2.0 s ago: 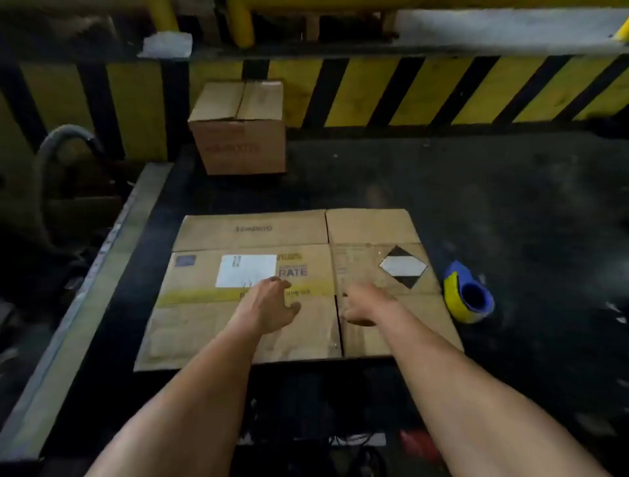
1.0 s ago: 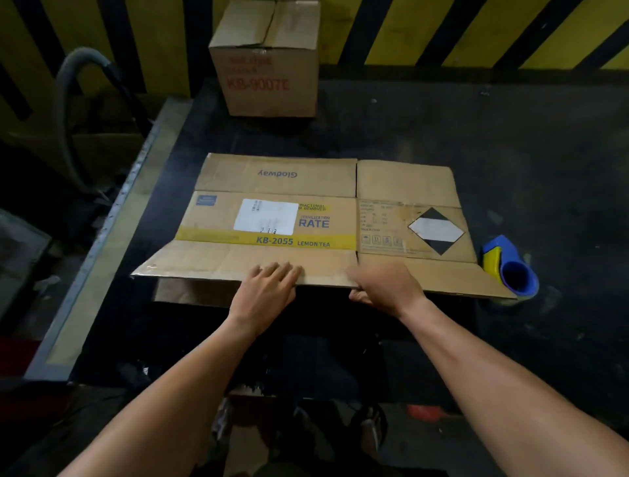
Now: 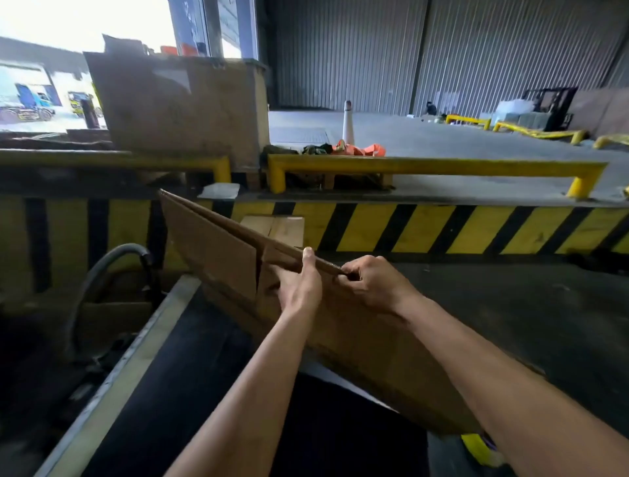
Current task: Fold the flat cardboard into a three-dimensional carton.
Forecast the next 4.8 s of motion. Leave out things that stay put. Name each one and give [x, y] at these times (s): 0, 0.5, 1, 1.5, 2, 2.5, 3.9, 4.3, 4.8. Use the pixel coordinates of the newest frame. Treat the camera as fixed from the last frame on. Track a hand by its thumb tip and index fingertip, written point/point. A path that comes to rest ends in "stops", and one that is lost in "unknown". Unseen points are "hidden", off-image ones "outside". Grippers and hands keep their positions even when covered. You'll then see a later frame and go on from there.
large brown cardboard carton with diamond label: [329, 320] [333, 329] [344, 318] [338, 330] [318, 346] [317, 343] [317, 341] [317, 337] [321, 341]
left hand: [306, 249]/[265, 264] [302, 263]/[263, 264] [308, 270]/[263, 244] [275, 250]/[267, 230] [263, 261]/[272, 252] [267, 301]/[267, 267] [237, 281]/[256, 261] [242, 298]/[247, 257] [244, 290]/[254, 258]
right hand: [337, 273]/[335, 284] [336, 266]/[330, 278] [354, 242]/[346, 247] [366, 240]/[369, 257] [373, 268]/[379, 281] [369, 264]/[373, 255] [405, 282]/[387, 253] [387, 279]/[386, 249] [410, 278]/[403, 250]

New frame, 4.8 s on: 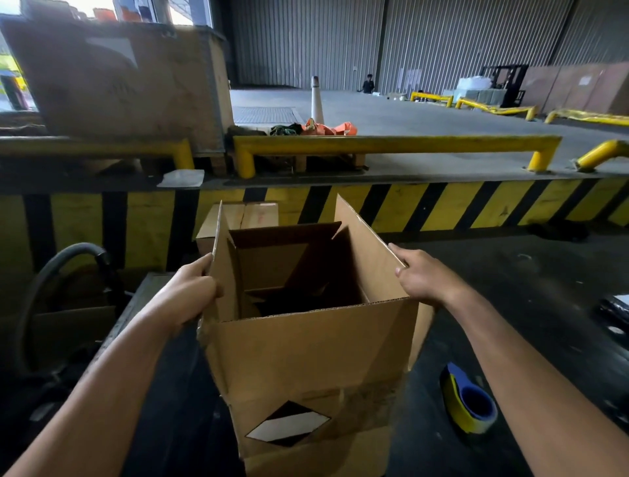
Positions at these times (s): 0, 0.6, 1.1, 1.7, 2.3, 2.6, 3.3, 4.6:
large brown cardboard carton with diamond label: [310, 339] [309, 346] [306, 343] [304, 350] [308, 343] [300, 338] [297, 339] [315, 364]
left hand: [219, 293]/[228, 255] [218, 292]/[221, 253] [216, 290]/[219, 254] [214, 291]/[213, 250] [224, 289]/[232, 252] [221, 288]/[234, 252] [222, 286]/[225, 249] [296, 341]/[288, 323]
right hand: [398, 265]/[390, 235] [397, 274]/[386, 242] [346, 303]/[354, 263] [326, 338]/[324, 312] [300, 256]/[308, 229] [286, 259]/[293, 244] [280, 269]/[292, 258] [360, 322]/[361, 319]

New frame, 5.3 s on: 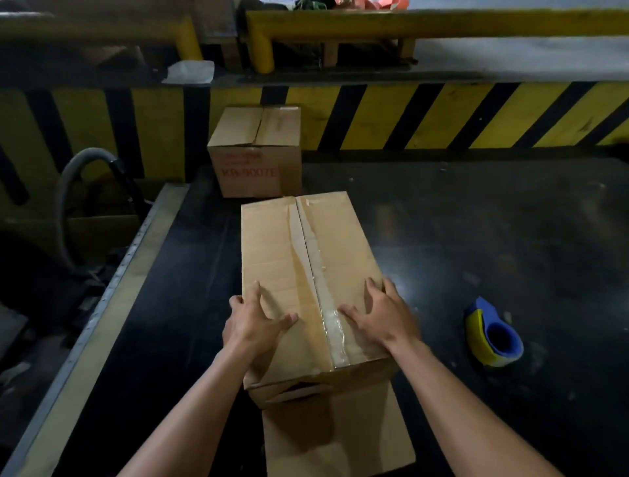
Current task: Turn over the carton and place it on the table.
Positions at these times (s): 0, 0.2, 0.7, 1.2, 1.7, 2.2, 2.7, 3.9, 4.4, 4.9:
large brown cardboard carton with diamond label: [314, 300] [314, 295] [312, 289] [310, 284] [283, 288] [300, 316] [304, 322] [317, 324] [329, 320] [326, 319]
blue and yellow tape dispenser: [493, 334] [493, 334] [493, 334] [493, 334] [493, 334] [493, 334] [493, 334] [493, 334] [490, 329] [480, 296]
left hand: [298, 314]/[256, 282] [300, 311]/[258, 283] [279, 245]/[270, 227] [272, 226]/[241, 203] [223, 266]/[187, 250] [228, 321]/[191, 290] [239, 318]/[191, 293] [413, 303]/[392, 271] [427, 314]/[412, 283] [414, 307]/[401, 280]
right hand: [339, 301]/[371, 277] [341, 299]/[368, 271] [334, 331]/[381, 316] [348, 320]/[413, 325] [372, 269]/[395, 256] [375, 291]/[401, 264] [387, 301]/[415, 280] [463, 313]/[470, 308] [474, 342]/[489, 343] [489, 306]/[501, 317]

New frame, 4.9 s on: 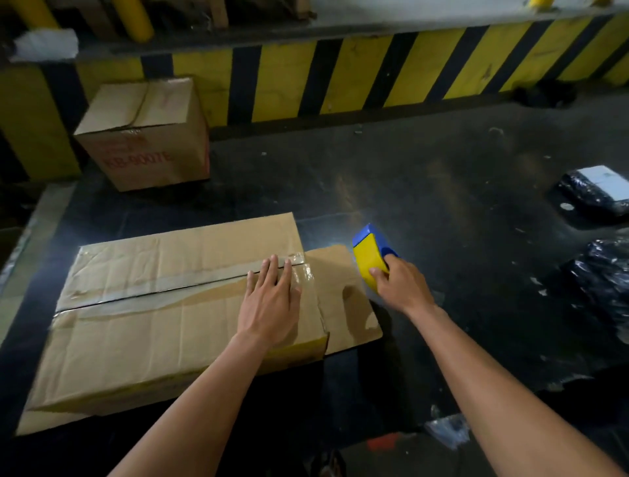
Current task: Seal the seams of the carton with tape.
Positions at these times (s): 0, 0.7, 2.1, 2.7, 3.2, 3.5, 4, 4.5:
large brown cardboard carton with diamond label: [185, 313] [197, 311] [187, 300] stops
blue and yellow tape dispenser: [374, 258] [195, 253] [101, 282] [93, 276] [92, 277] [105, 270] [88, 263] [92, 268]
left hand: [296, 281]/[286, 255] [118, 310]/[120, 289] [41, 296]/[67, 289] [46, 285]/[65, 285] [52, 277]/[63, 281] [18, 275]/[33, 283] [24, 268]/[50, 269] [39, 274]/[70, 277]
right hand: [374, 267]/[386, 275] [181, 257]/[189, 255] [86, 300]/[65, 258] [79, 290]/[43, 248] [72, 286]/[47, 249] [83, 280]/[62, 244] [74, 273]/[34, 236] [73, 278]/[43, 241]

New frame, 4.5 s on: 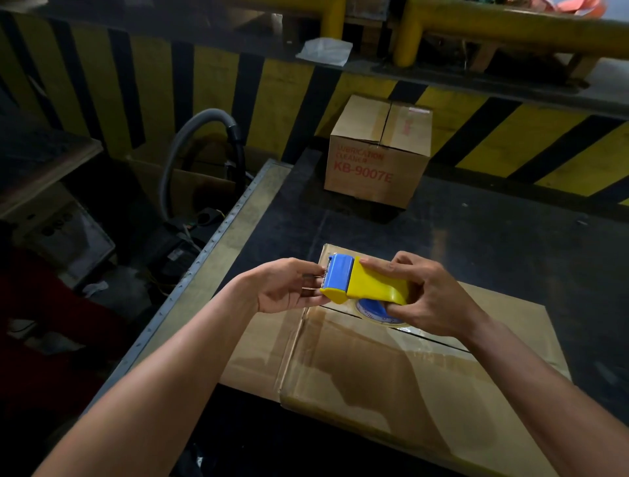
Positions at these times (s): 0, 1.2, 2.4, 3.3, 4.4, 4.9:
blue and yellow tape dispenser: [366, 285] [368, 288] [370, 298] [377, 301] [388, 313] [382, 314]
left hand: [324, 270]/[335, 280] [333, 269]/[338, 274] [315, 268]/[316, 272] [305, 271]/[307, 283] [307, 286]/[312, 290] [305, 287]/[308, 291]
right hand: [380, 302]/[365, 253] [383, 306]/[369, 259] [376, 311]/[362, 270] [382, 316]/[364, 275] [390, 326]/[373, 284] [384, 323]/[367, 284]

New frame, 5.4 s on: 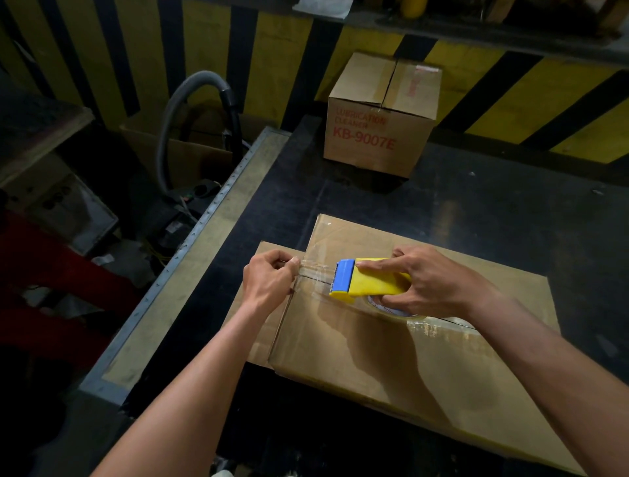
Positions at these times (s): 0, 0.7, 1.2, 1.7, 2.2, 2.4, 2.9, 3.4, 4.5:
left hand: [296, 257]/[298, 264] [290, 256]/[293, 263] [292, 255]/[294, 263] [295, 244]/[296, 253] [296, 254]/[298, 263] [297, 257]/[298, 267] [304, 266]/[302, 273] [304, 268]/[297, 273] [346, 322]/[323, 264]

